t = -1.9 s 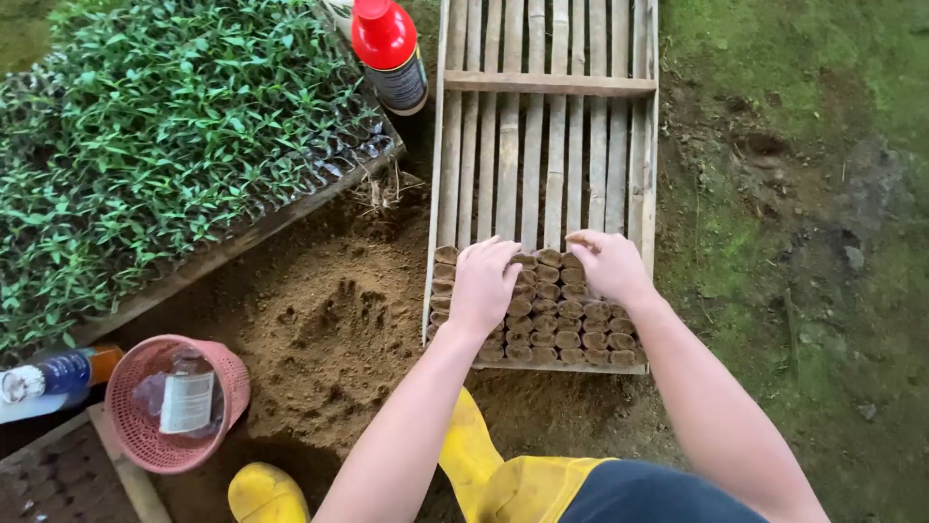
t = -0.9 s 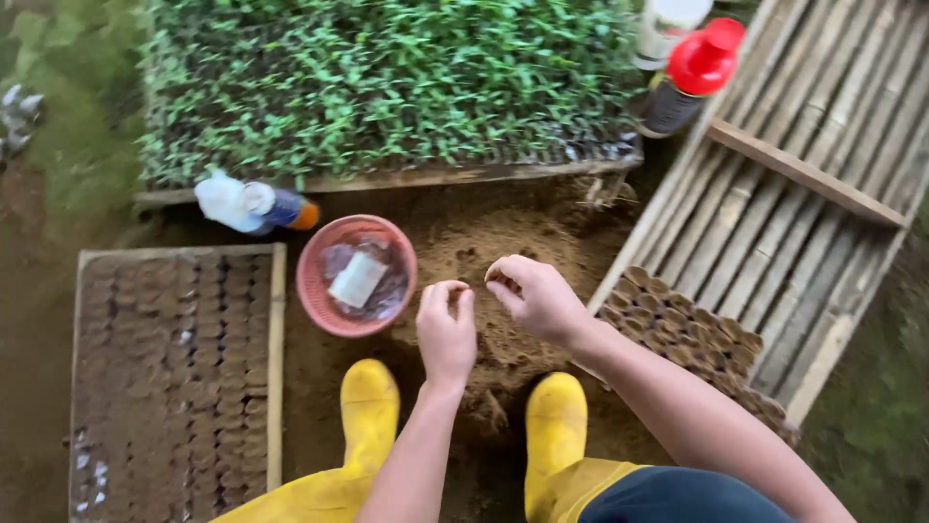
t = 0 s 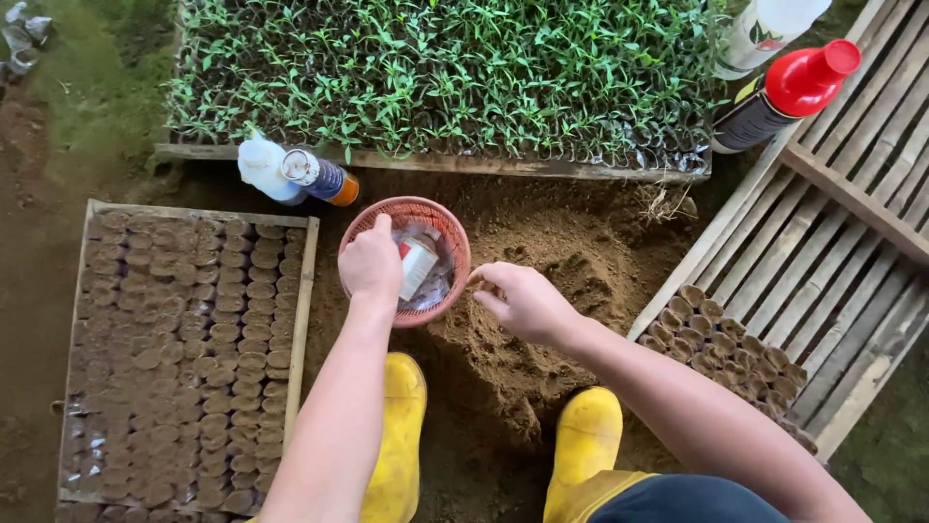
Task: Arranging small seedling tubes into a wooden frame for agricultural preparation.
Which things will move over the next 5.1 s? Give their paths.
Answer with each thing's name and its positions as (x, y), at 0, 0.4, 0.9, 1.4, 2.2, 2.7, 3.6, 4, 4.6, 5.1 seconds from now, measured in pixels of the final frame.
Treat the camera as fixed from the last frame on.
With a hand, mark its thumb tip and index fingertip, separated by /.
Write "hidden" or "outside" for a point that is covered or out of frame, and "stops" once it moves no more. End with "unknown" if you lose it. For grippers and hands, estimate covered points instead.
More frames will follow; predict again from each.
small clear plastic seedling tube: hidden (419, 254) (539, 298) (615, 328) (616, 330) (606, 328) (581, 306) (559, 286) (555, 302) (551, 293)
left hand: (381, 241)/(389, 230) (410, 235)/(404, 243) (530, 314)/(523, 307) (603, 339)/(585, 312) (615, 344)/(603, 339) (609, 333)/(598, 331) (576, 313)/(578, 313) (558, 325)/(571, 295) (557, 332)/(564, 313) (558, 339)/(564, 316)
right hand: (475, 295)/(468, 284) (473, 286)/(463, 278) (547, 297)/(544, 289) (610, 355)/(620, 323) (620, 342)/(619, 337) (605, 340)/(610, 331) (546, 396)/(547, 350) (543, 368)/(552, 337) (592, 321)/(573, 306) (588, 312)/(569, 292)

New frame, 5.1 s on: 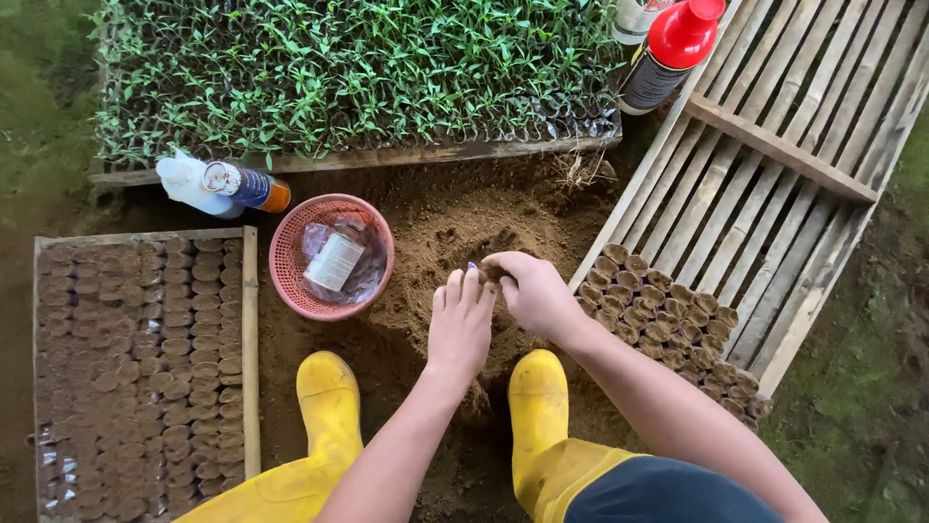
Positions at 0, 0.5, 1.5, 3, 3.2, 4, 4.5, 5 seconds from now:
small clear plastic seedling tube: (473, 269) (465, 269) hidden (504, 295) (510, 297) (512, 293) (483, 292) (473, 288)
left hand: (485, 311)/(489, 289) (475, 308)/(483, 288) (518, 316)/(522, 307) (458, 275)/(514, 274) (467, 273)/(522, 276) (465, 274)/(521, 277) (439, 269)/(492, 264) (429, 268)/(481, 263)
right hand: (503, 281)/(484, 264) (505, 329)/(499, 327) (524, 290)/(493, 279) (503, 306)/(519, 283) (507, 313)/(522, 286) (504, 297)/(517, 269) (496, 339)/(499, 330) (517, 304)/(514, 303)

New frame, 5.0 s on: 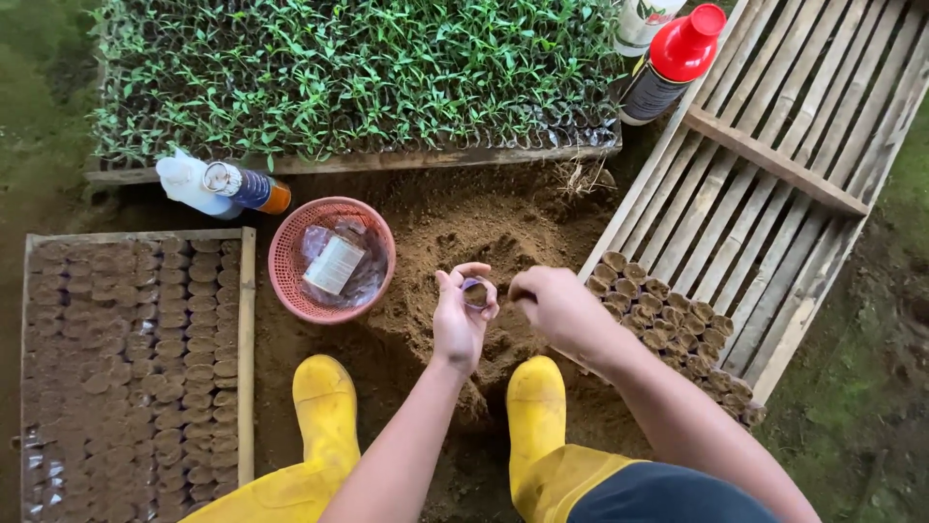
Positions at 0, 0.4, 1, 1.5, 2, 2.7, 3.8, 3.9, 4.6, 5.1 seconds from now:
small clear plastic seedling tube: (476, 293) (493, 303) (503, 308) (509, 305) (511, 298) (513, 298) (494, 306) stops
left hand: (433, 273)/(485, 269) (451, 277)/(504, 279) (463, 276)/(515, 286) (468, 277)/(522, 285) (455, 281)/(506, 284) (467, 273)/(520, 277) (448, 272)/(502, 286) (443, 272)/(496, 288) (449, 272)/(502, 277) (448, 271)/(502, 275)
right hand: (520, 311)/(516, 309) (503, 307)/(497, 306) (510, 307)/(511, 298) (510, 323)/(515, 295) (498, 305)/(515, 283) (505, 309)/(517, 263) (504, 349)/(508, 344) (515, 349)/(515, 337) (517, 304)/(490, 303) (531, 305)/(492, 293)

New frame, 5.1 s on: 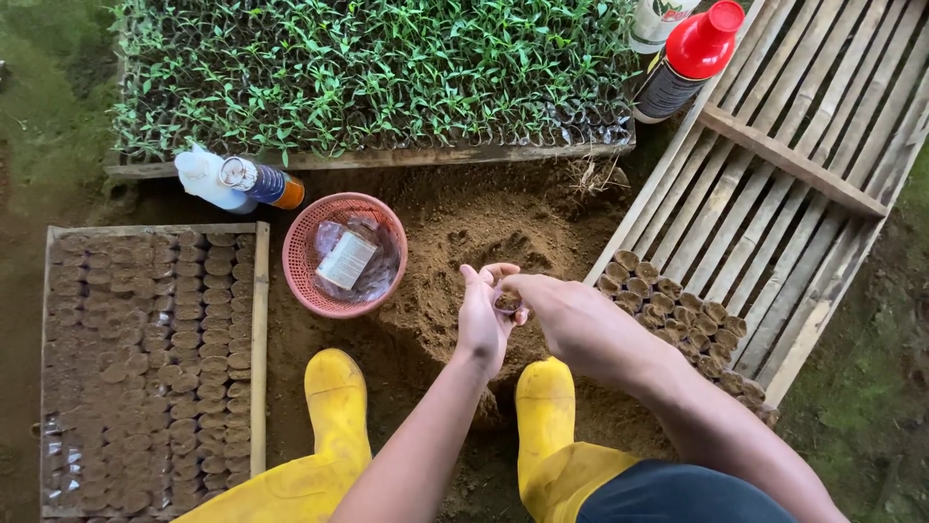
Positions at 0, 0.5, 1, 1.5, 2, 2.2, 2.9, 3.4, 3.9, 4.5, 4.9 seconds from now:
small clear plastic seedling tube: (507, 299) (512, 300) (511, 294) (510, 295) (509, 297) (510, 297) (518, 300) (526, 306) (528, 305) (524, 302) (517, 298)
left hand: (457, 265)/(511, 271) (462, 266)/(519, 273) (460, 264)/(521, 270) (458, 262)/(520, 268) (457, 262)/(520, 267) (457, 261)/(519, 267) (477, 267)/(534, 280) (505, 268)/(539, 280) (511, 271)/(532, 289) (485, 275)/(533, 285) (482, 270)/(526, 281)
right hand: (540, 300)/(501, 288) (533, 302)/(517, 298) (517, 295)/(526, 303) (538, 294)/(509, 293) (532, 299)/(521, 302) (522, 295)/(515, 291) (524, 307)/(532, 289) (537, 308)/(539, 294) (529, 310)/(538, 292) (522, 299)/(536, 279) (510, 307)/(526, 279)

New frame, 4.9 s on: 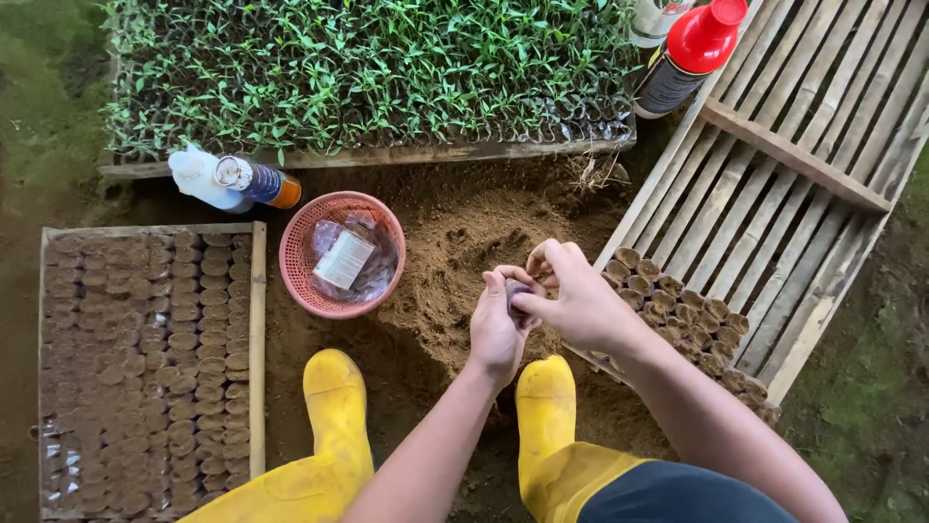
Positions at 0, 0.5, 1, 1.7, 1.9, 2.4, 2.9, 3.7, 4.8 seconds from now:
small clear plastic seedling tube: (518, 296) (496, 296) (495, 297) (504, 301) (513, 303) (515, 302) (518, 303) (518, 290) (519, 296)
left hand: (482, 269)/(527, 279) (439, 266)/(503, 277) (439, 265)/(502, 276) (452, 267)/(511, 276) (461, 270)/(522, 276) (543, 313)/(544, 276) (538, 319)/(551, 290) (538, 304)/(530, 279) (546, 311)/(542, 278)
right hand: (511, 306)/(527, 278) (533, 299)/(526, 309) (524, 329)/(529, 331) (518, 291)/(501, 289) (516, 300)/(507, 286) (528, 298)/(529, 300) (514, 310)/(528, 275) (521, 290)/(519, 250) (515, 299)/(515, 259)

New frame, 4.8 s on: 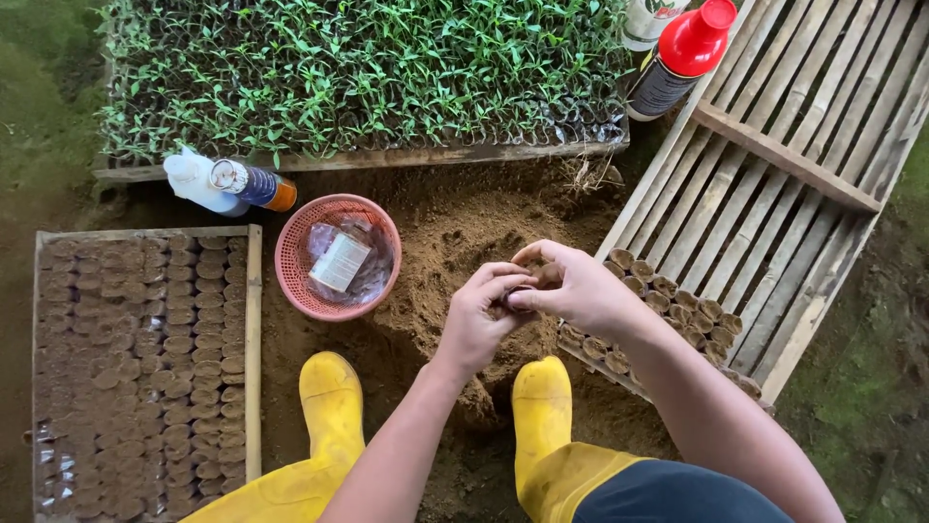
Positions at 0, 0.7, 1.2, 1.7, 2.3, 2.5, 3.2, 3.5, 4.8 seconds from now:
small clear plastic seedling tube: (512, 298) (513, 298) (515, 299) (494, 290) (489, 287) (484, 285) (496, 293) stops
left hand: (540, 313)/(535, 281) (542, 317)/(537, 281) (543, 316)/(539, 279) (514, 301)/(509, 273) (511, 298)/(503, 269) (502, 296)/(498, 266) (515, 302)/(515, 271) (510, 305)/(517, 276) (522, 309)/(519, 281)
right hand: (509, 301)/(509, 261) (512, 303)/(509, 256) (512, 303)/(506, 255) (533, 276)/(523, 278) (513, 340)/(510, 335) (532, 297)/(521, 295) (502, 292)/(504, 259) stops

